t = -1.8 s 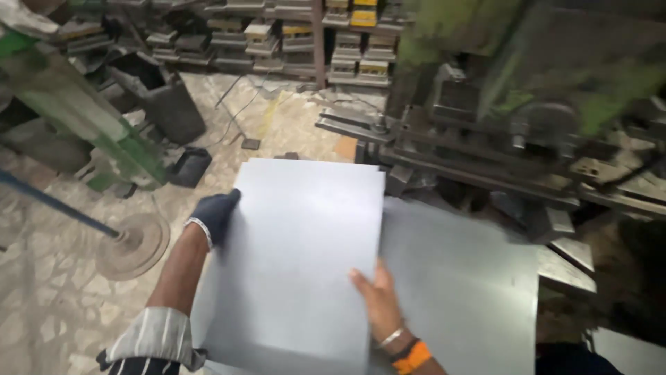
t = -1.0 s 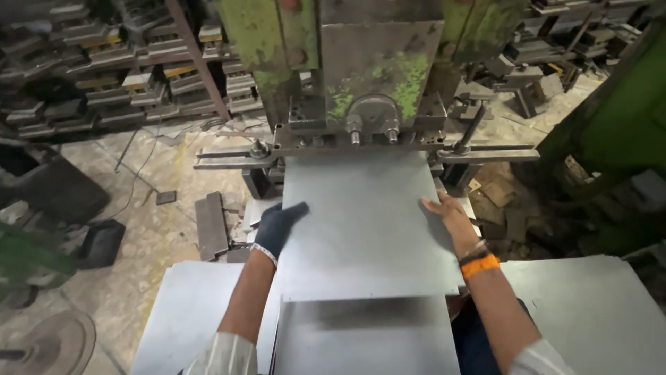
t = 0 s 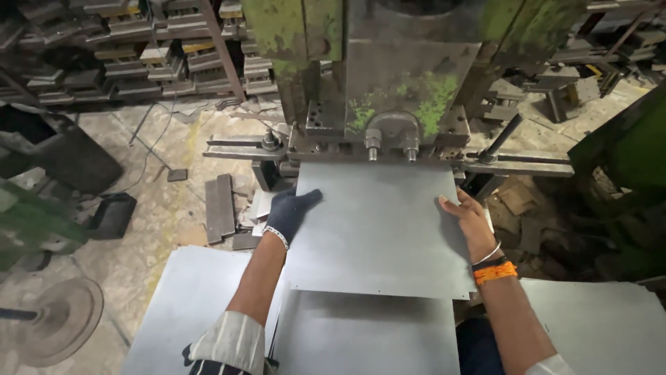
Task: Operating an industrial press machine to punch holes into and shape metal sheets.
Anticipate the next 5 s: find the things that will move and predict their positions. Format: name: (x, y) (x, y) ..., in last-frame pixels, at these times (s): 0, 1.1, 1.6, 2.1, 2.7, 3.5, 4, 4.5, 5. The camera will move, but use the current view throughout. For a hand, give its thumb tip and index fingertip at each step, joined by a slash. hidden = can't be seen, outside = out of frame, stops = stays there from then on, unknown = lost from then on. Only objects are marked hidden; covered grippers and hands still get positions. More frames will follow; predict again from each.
notched gray metal sheet: (377, 221) (363, 325) (363, 325) (363, 325) (363, 325) (363, 325) (363, 325) (363, 325) hidden
notched gray metal sheet: (208, 318) (208, 318) (204, 356) (180, 351) (352, 274) (374, 214) (377, 220) (378, 230) (364, 321)
left hand: (318, 197)/(309, 189) (239, 280)/(233, 264) (166, 314)/(127, 311) (95, 300)/(90, 326) (265, 309)/(268, 290) (319, 203)/(309, 197) (316, 200)/(307, 198) (316, 211)/(303, 203) (273, 318)/(269, 286)
right hand: (438, 198)/(443, 189) (384, 317)/(384, 288) (220, 354)/(229, 323) (208, 345)/(247, 311) (424, 277)/(423, 251) (450, 193)/(451, 185) (442, 193)/(445, 193) (436, 206)/(438, 189) (434, 322)/(446, 294)

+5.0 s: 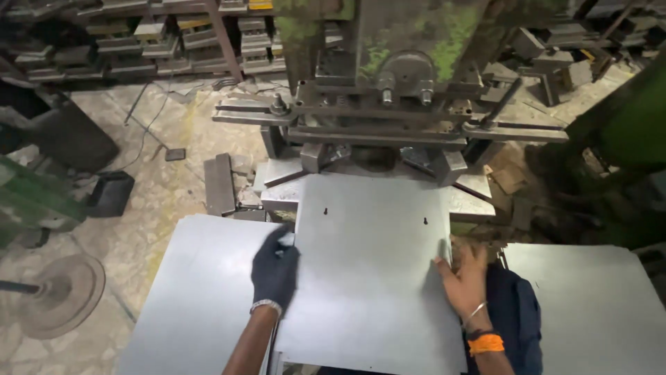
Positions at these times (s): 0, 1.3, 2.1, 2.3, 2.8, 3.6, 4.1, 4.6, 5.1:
notched gray metal sheet: (373, 266) (381, 278) (381, 278) (381, 278) (381, 278) (381, 278) hidden hidden hidden
notched gray metal sheet: (208, 297) (181, 276) (399, 187) (405, 165) (410, 159) (402, 177) (347, 270) (379, 254) (379, 254)
notched gray metal sheet: hidden hidden (221, 268) (221, 268) (221, 268) (221, 268) (221, 268) (221, 268) (196, 306)
left hand: (293, 255)/(287, 228) (108, 246)/(113, 276) (339, 186)/(325, 178) (343, 158)/(331, 152) (342, 150)/(331, 150) (336, 166)/(319, 152) (301, 261)/(296, 238) (224, 245)/(198, 227) (127, 270)/(121, 291)
right hand: (438, 263)/(450, 238) (246, 273)/(255, 258) (452, 188)/(457, 177) (448, 155)/(454, 150) (450, 157)/(454, 156) (444, 173)/(454, 151) (429, 266)/(435, 240) (249, 266)/(247, 256) (257, 288)/(265, 286)

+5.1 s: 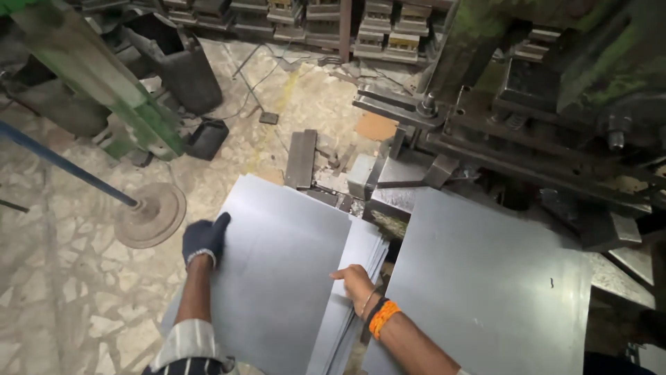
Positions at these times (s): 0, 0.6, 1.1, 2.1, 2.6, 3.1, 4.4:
notched gray metal sheet: (276, 273) (416, 244) (519, 216) (518, 206) (539, 221) (511, 285) (525, 308)
notched gray metal sheet: hidden (326, 252) (326, 252) (326, 252) (326, 252) (326, 252) (288, 251)
left hand: (227, 218)/(214, 235) (341, 178)/(336, 181) (453, 200)/(431, 175) (451, 170)/(435, 162) (462, 188)/(444, 167) (407, 257)/(402, 223) (242, 210)/(232, 218)
right hand: (337, 276)/(345, 276) (498, 261)/(506, 240) (606, 230)/(606, 218) (589, 212)/(592, 202) (599, 236)/(611, 217) (560, 314)/(582, 288) (336, 255)/(356, 243)

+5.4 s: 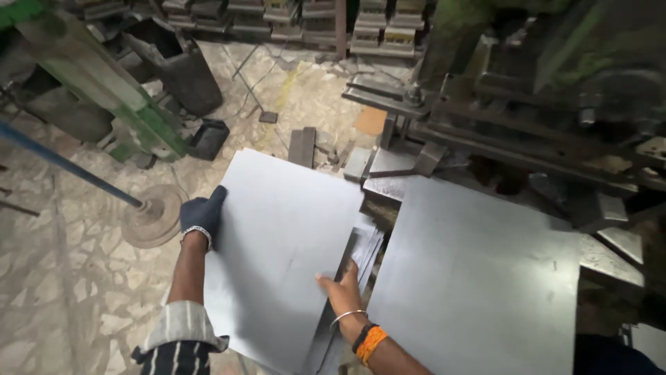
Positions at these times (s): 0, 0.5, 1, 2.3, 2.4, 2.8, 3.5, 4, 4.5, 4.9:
notched gray metal sheet: (279, 255) (475, 249) (559, 202) (539, 210) (541, 238) (563, 322) stops
notched gray metal sheet: hidden (293, 256) (293, 256) (293, 256) (293, 256) (293, 256) (271, 260) (376, 240) (516, 216) (514, 192)
left hand: (222, 191)/(211, 212) (370, 231)/(372, 224) (455, 172)/(438, 162) (453, 174)/(432, 146) (442, 208)/(424, 176) (366, 216)/(362, 203) (227, 203)/(216, 219) (309, 177)/(304, 189) (430, 199)/(418, 180) (457, 163)/(440, 157)
right hand: (321, 278)/(344, 256) (537, 263)/(532, 263) (607, 201)/(613, 188) (581, 222)/(598, 201) (576, 253)/(595, 227) (490, 260)/(501, 237) (329, 271)/(354, 248) (447, 258)/(446, 239) (603, 237)/(607, 225) (598, 194)/(599, 189)

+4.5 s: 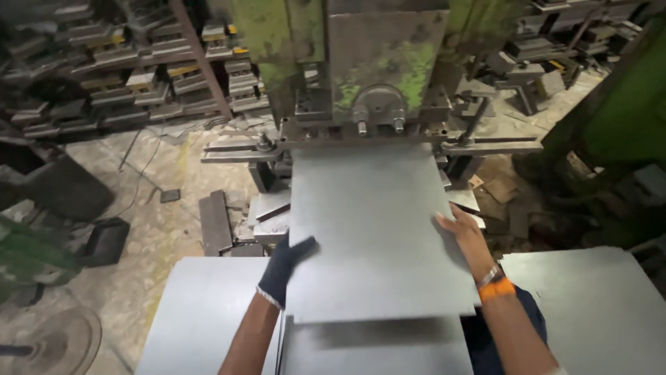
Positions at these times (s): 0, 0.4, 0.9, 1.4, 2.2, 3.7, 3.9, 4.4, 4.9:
notched gray metal sheet: (373, 227) (370, 205) (374, 208) (373, 237) (375, 316) stops
notched gray metal sheet: (210, 325) (210, 325) (210, 325) (210, 325) (210, 325) (376, 210) (377, 208) (372, 212) (372, 226)
left hand: (304, 240)/(295, 225) (315, 201)/(305, 198) (315, 202)/(308, 198) (313, 238)/(296, 216) (198, 314)/(165, 304) (319, 202)/(309, 197) (322, 194)/(312, 192) (315, 190)/(305, 190) (317, 210)/(299, 212)
right hand: (437, 218)/(441, 206) (427, 184)/(430, 179) (421, 181)/(424, 174) (434, 232)/(441, 202) (236, 335)/(234, 317) (444, 180)/(439, 170) (432, 173)/(436, 170) (421, 177)/(424, 175) (447, 203)/(445, 183)

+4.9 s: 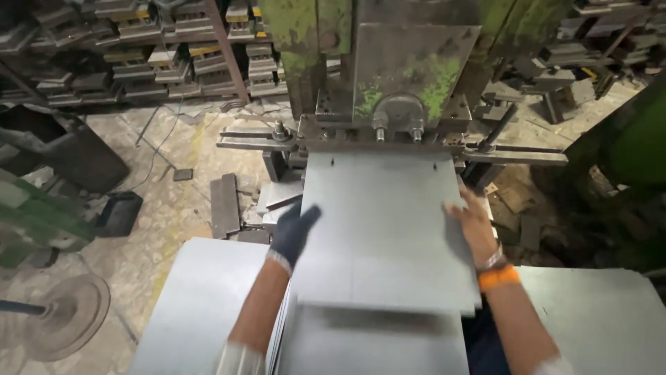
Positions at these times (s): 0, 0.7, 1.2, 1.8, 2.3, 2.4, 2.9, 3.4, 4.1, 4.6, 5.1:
notched gray metal sheet: (383, 224) (393, 317) (393, 317) (393, 317) (393, 317) (393, 317) (393, 317) (393, 317) (393, 317) hidden hidden
notched gray metal sheet: (206, 312) (206, 312) (201, 338) (325, 288) (404, 216) (401, 204) (403, 200) (399, 202) (396, 218) (391, 284) (388, 289)
left hand: (330, 202)/(311, 202) (235, 269)/(222, 259) (142, 303)/(132, 330) (246, 273)/(259, 266) (353, 203)/(339, 196) (352, 185)/(335, 183) (348, 180)/(339, 179) (343, 177)/(334, 177) (343, 190)/(329, 181) (308, 251)/(303, 238) (235, 273)/(213, 264)
right hand: (465, 210)/(465, 188) (305, 292)/(302, 276) (250, 319)/(270, 300) (399, 278)/(401, 252) (468, 193)/(468, 189) (463, 181)/(464, 179) (462, 175)/(463, 170) (456, 174)/(458, 172) (458, 197)/(462, 187) (447, 267)/(460, 240) (267, 298)/(272, 271)

